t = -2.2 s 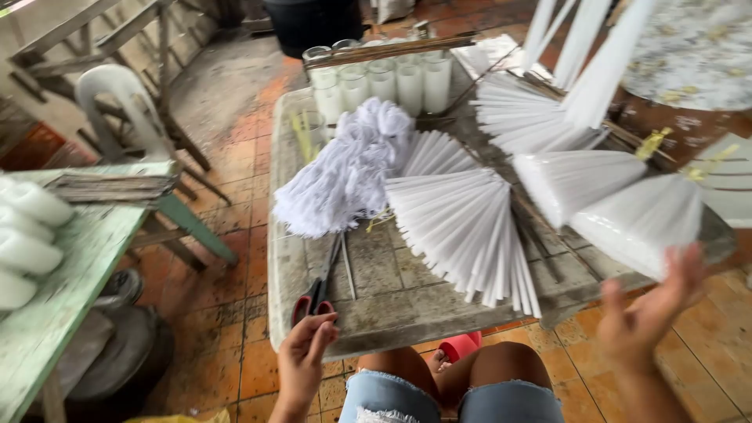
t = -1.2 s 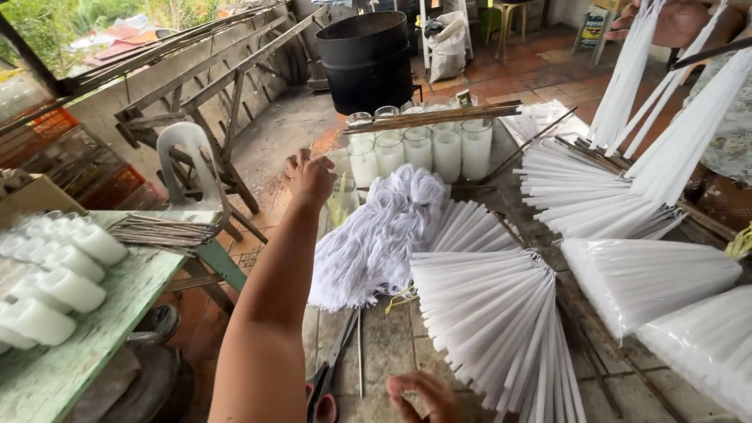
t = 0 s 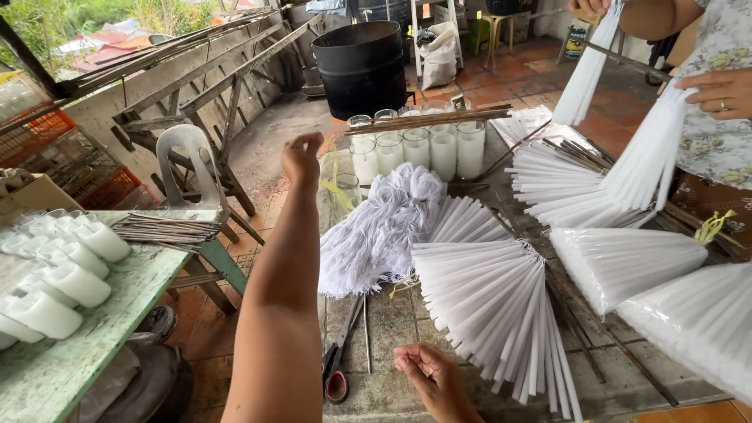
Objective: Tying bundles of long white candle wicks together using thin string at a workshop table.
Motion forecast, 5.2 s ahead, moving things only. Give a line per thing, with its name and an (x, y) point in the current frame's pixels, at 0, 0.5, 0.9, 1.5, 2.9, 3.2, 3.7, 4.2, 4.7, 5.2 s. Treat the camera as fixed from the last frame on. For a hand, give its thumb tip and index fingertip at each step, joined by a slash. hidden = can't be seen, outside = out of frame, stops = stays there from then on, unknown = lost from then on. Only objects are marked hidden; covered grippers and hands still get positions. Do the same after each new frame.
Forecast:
red and black scissors: (340, 350) (340, 350) (340, 350) (340, 350) (333, 349) (342, 328) (326, 348) stops
yellow tying string: (333, 165) (366, 249) (409, 355) (434, 404) outside (261, 410) (294, 421) outside outside (423, 416)
long metal needle: (367, 334) (367, 334) (367, 334) (367, 334) (377, 335) (395, 323) (436, 366) (445, 374) (437, 385) (436, 374)
left hand: (320, 137)/(320, 136) (311, 120)/(312, 121) (430, 362)/(428, 360) outside (347, 374)/(342, 377) (340, 339)/(333, 338) (402, 385)/(402, 385) (400, 378)/(400, 376) (414, 365)/(414, 366) (420, 363)/(417, 367)
right hand: (400, 361)/(395, 354) (409, 356)/(400, 351) (423, 368)/(420, 364) (479, 391)/(479, 382) (370, 327)/(370, 313) (414, 352)/(406, 336) (414, 379)/(409, 378) (450, 389)/(434, 368) (439, 403)/(426, 377) (436, 396)/(427, 371)

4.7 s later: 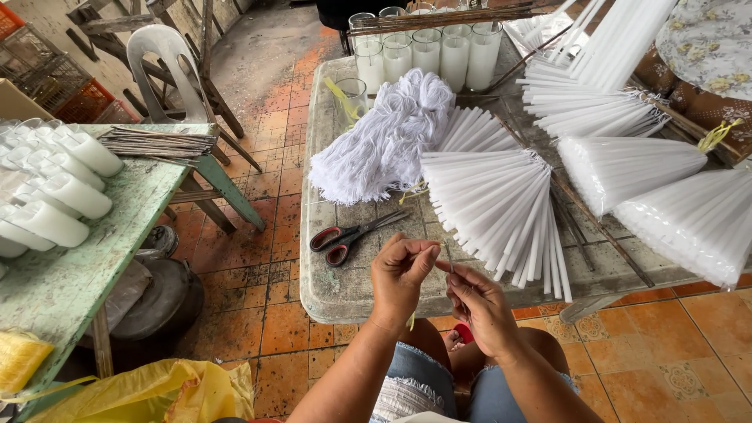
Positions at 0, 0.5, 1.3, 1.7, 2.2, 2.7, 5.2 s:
red and black scissors: (351, 236) (351, 236) (351, 236) (350, 227) (343, 203) (330, 213) (330, 213)
yellow tying string: (412, 317) (449, 294) (408, 299) (405, 287) (378, 201) (388, 194) (335, 292)
long metal needle: (451, 270) (450, 262) (433, 252) (410, 265) (382, 224) (394, 228) (394, 228)
left hand: (436, 248)/(435, 249) (442, 245)/(439, 249) (426, 232)/(423, 236) (360, 250)/(364, 234) (346, 234)/(350, 222) (355, 261)/(363, 245) (491, 231)/(516, 221)
right hand: (453, 284)/(441, 263) (450, 279)/(442, 259) (451, 282)/(437, 251) (440, 285)/(419, 269) (388, 236)/(394, 233) (568, 206)/(560, 186) unknown

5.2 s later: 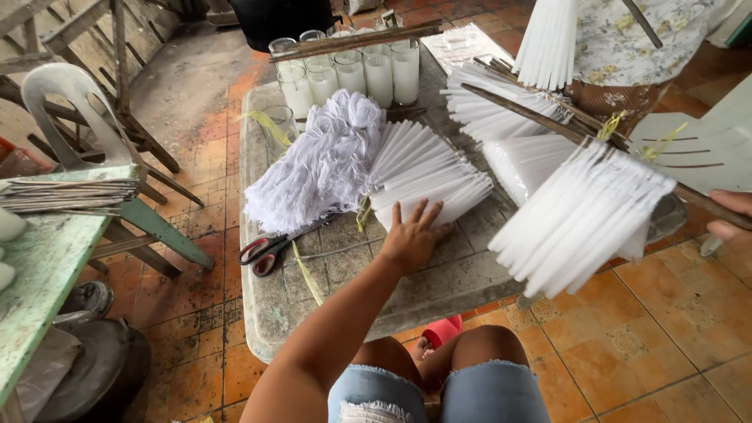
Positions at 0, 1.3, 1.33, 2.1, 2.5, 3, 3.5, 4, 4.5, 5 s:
long wooden stick: hidden (426, 228) (436, 221) (449, 224) (462, 227) (473, 230) (464, 233) (437, 213) (420, 213) (420, 211)
bunch of thin white candles: hidden (375, 265) (380, 264) (386, 265) (385, 272) (386, 269) (388, 269) (385, 267) (387, 265) (388, 255)
left hand: (431, 240)/(453, 227) (284, 253)/(282, 231) (286, 245)/(281, 210) (330, 223)/(331, 213) (371, 213)/(358, 227) (370, 192)/(368, 192) (307, 154)/(319, 153) (372, 223)/(388, 201) (372, 217)/(376, 205) (339, 205)/(377, 194)

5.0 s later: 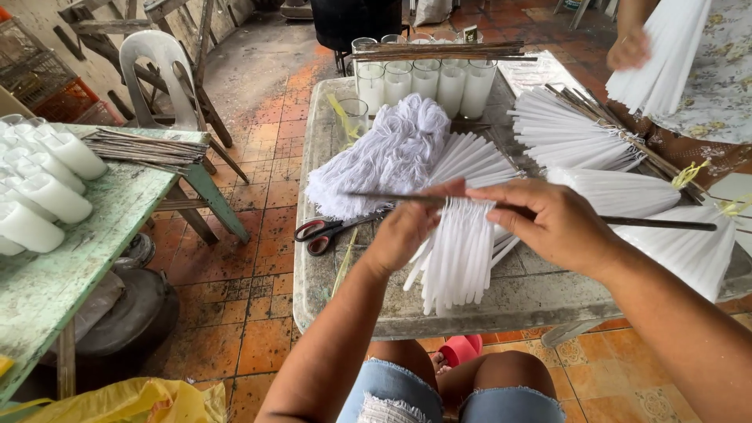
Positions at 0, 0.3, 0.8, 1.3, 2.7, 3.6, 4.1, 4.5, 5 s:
yellow tying string: (344, 263) (344, 263) (344, 263) hidden (277, 322) (305, 300) (363, 279) (363, 267) (353, 259)
long metal needle: hidden hidden hidden hidden (348, 217) (378, 210) (396, 212) (403, 185) (411, 154)
long wooden stick: (531, 210) (534, 217) (534, 238) (547, 225) (553, 222) (554, 224) (543, 227) (599, 225) (526, 257)
bunch of thin white candles: (458, 253) (449, 257) (450, 267) (448, 269) (445, 254) (443, 256) (428, 263) (400, 240) (389, 219)
left hand: (424, 197)/(458, 194) (442, 225)/(450, 220) (385, 225)/(388, 198) (432, 218)/(439, 206) (310, 221)/(316, 217) (350, 208)/(347, 207) (399, 221)/(397, 210) (377, 193)/(377, 191) (376, 167)/(370, 174)
right hand: (491, 206)/(473, 192) (480, 209)/(462, 196) (492, 235)/(484, 215) (483, 227)/(488, 215) (565, 229)/(570, 220) (567, 230)/(573, 223) (535, 231)/(541, 220) (628, 240)/(619, 223) (511, 261)/(522, 249)

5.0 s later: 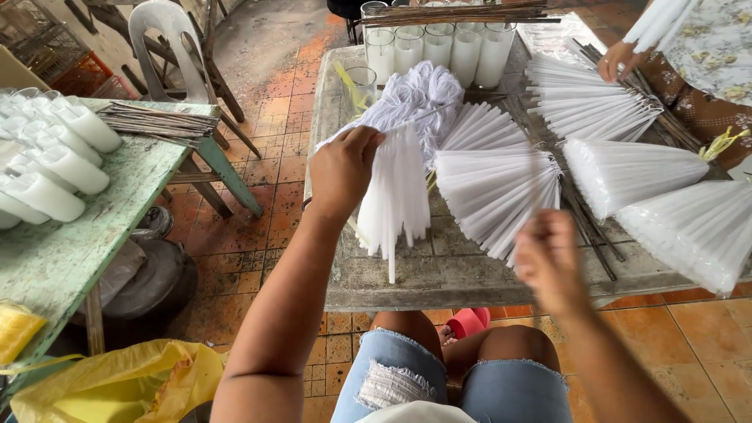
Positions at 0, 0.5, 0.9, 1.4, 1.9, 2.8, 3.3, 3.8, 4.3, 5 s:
yellow tying string: (355, 229) (352, 221) (346, 238) (350, 255) (358, 266) (364, 278) (368, 281) (370, 278) (371, 279) (373, 284)
long metal needle: (414, 119) (398, 110) (400, 134) (422, 153) (436, 157) (441, 174) (449, 172) (450, 170) (455, 171) (459, 170)
long wooden stick: (536, 229) (421, 207) (617, 117) (554, 106) (587, 124) (540, 119) (542, 131) (554, 133) (561, 132) (567, 123)
bunch of thin white candles: (394, 190) (384, 177) (386, 191) (398, 210) (407, 211) (415, 215) (417, 217) (418, 215) stops
single thin white candle: (391, 249) (393, 240) (572, 208) (551, 176) (577, 230) (560, 238) (561, 248) (566, 254) (571, 252) (573, 253)
left hand: (380, 135)/(374, 143) (371, 127)/(369, 132) (369, 144)/(367, 151) (381, 166)/(378, 167) (391, 175)/(387, 175) (399, 187)/(394, 191) (399, 187)/(396, 192) (398, 186)/(397, 191) stops
right hand: (520, 234)/(532, 222) (389, 212)/(417, 221) (553, 182)/(581, 196) (556, 182)/(583, 187) (548, 163)/(529, 145) (514, 174)/(505, 153) (515, 175)/(502, 152) (525, 179)/(507, 151) (532, 178)/(515, 152) (535, 177)/(517, 159)

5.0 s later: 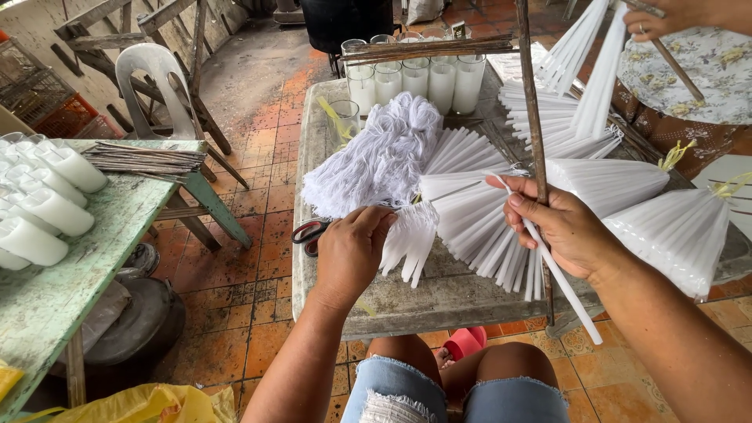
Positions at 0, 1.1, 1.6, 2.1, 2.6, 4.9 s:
yellow tying string: (364, 310) (364, 310) (380, 309) (346, 281) (348, 280) hidden
long metal needle: (441, 195) (440, 199) (420, 209) (405, 177) (401, 175) hidden
long wooden stick: (537, 147) (525, 157) (462, 207) (500, 157) (650, 201) hidden
bunch of thin white candles: (410, 240) (411, 242) (415, 244) (392, 244) (388, 234) (402, 182)
single thin white candle: (555, 268) (559, 275) (515, 302) (432, 253) hidden hidden
left hand: (390, 213)/(388, 219) (395, 217)/(392, 221) (399, 220)/(398, 219) (371, 188)/(378, 177) (364, 193)/(368, 185) (387, 176)/(386, 174)
right hand: (512, 198)/(494, 181) (507, 209)/(491, 183) (458, 239)/(442, 210) (501, 234)/(489, 199) (647, 203)/(654, 182) (465, 82)/(461, 55)

